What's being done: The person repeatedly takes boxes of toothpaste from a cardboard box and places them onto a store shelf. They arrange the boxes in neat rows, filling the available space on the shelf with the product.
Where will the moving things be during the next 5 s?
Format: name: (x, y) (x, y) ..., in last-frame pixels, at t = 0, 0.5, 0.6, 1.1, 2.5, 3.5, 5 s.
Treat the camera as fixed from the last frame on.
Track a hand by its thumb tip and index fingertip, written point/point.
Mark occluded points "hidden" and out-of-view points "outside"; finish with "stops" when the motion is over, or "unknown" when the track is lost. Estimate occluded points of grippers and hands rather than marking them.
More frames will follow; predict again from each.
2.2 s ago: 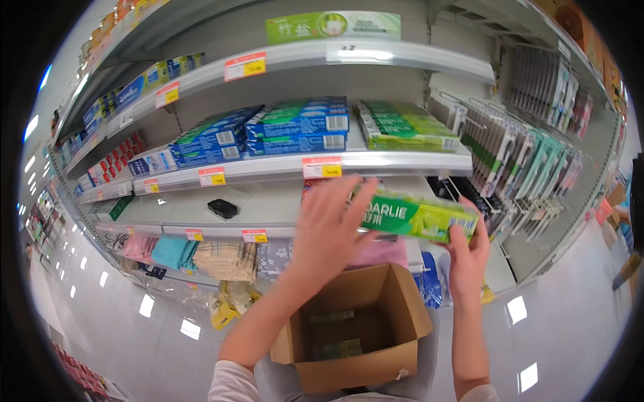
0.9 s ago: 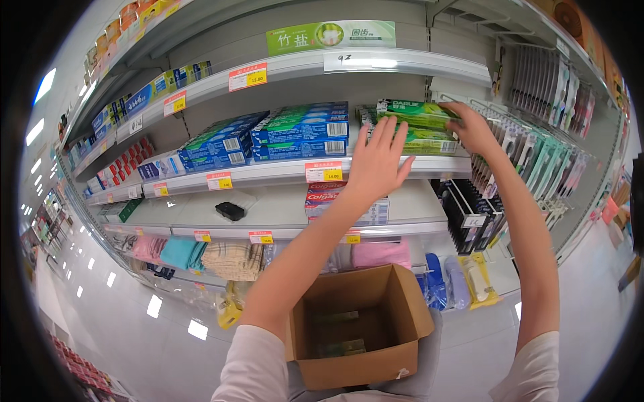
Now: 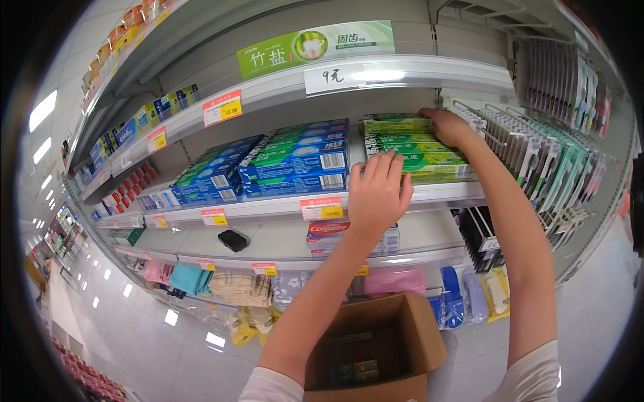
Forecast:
green Darlie toothpaste box: (354, 368) (354, 368) (354, 368) (354, 368) hidden (413, 130) (398, 126)
left hand: (404, 176)/(400, 158) (403, 177)/(398, 158) (405, 175)/(400, 153) (396, 291)/(401, 287) (371, 357)/(373, 348) (404, 173)/(394, 145) (411, 177)/(396, 153)
right hand: (431, 130)/(420, 114) (435, 131)/(421, 116) (436, 130)/(421, 111) (421, 286)/(412, 281) (383, 369)/(374, 361) (451, 138)/(443, 111) (412, 129)/(412, 116)

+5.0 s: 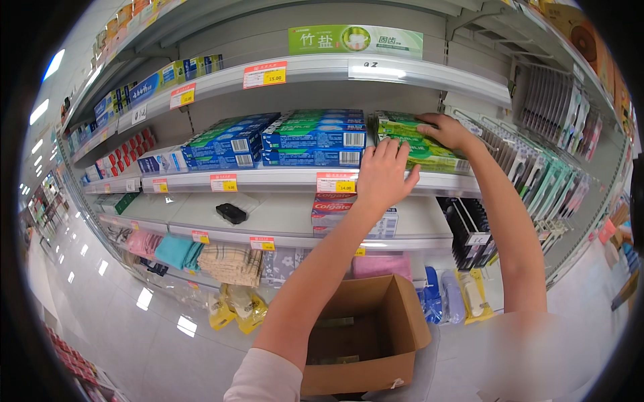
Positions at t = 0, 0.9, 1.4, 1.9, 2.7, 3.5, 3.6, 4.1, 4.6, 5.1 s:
green Darlie toothpaste box: (333, 323) (333, 323) (329, 330) (327, 334) (373, 308) (434, 135) (430, 129) (426, 128) (425, 134) (425, 134)
left hand: (415, 168)/(404, 145) (408, 190)/(418, 175) (346, 328)/(345, 324) (330, 333)/(330, 330) (377, 310)/(382, 292) (404, 182)/(419, 152) (410, 177)/(421, 147) (410, 170)/(407, 144) (409, 178)/(415, 154) (351, 336)/(350, 331)
right hand: (418, 128)/(418, 117) (452, 178)/(447, 162) (379, 340)/(369, 334) (372, 359)/(365, 350) (404, 324)/(418, 284) (464, 163)/(464, 129) (455, 150)/(451, 119) (452, 143)/(457, 125) (468, 137)/(479, 123) (378, 347)/(371, 343)

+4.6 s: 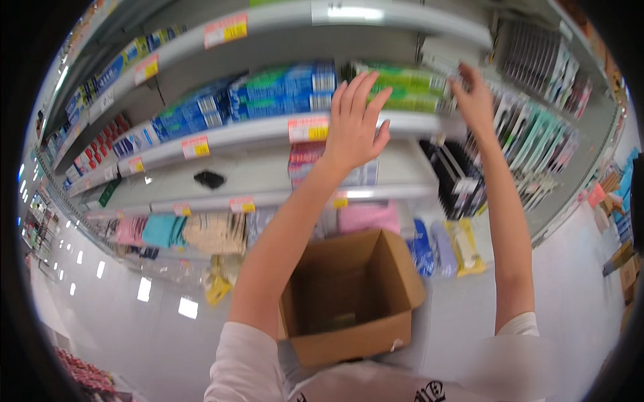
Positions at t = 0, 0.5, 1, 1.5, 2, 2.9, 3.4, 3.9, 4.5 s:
green Darlie toothpaste box: (334, 323) (334, 323) (336, 323) hidden hidden (418, 127) (409, 78) stops
left hand: (386, 121)/(390, 95) (344, 294)/(343, 289) (332, 329)/(333, 323) (336, 324)/(333, 315) (336, 324)/(333, 317) (354, 102)/(348, 75) (388, 109)/(388, 73) (363, 141)/(375, 111) (215, 193)/(212, 185)
right hand: (448, 80)/(460, 66) (371, 303)/(363, 300) (369, 324)/(362, 317) (365, 325)/(357, 317) (363, 316)/(353, 309) (459, 152)/(471, 117) (440, 96)/(451, 81) (446, 97)/(467, 85) (391, 266)/(393, 253)

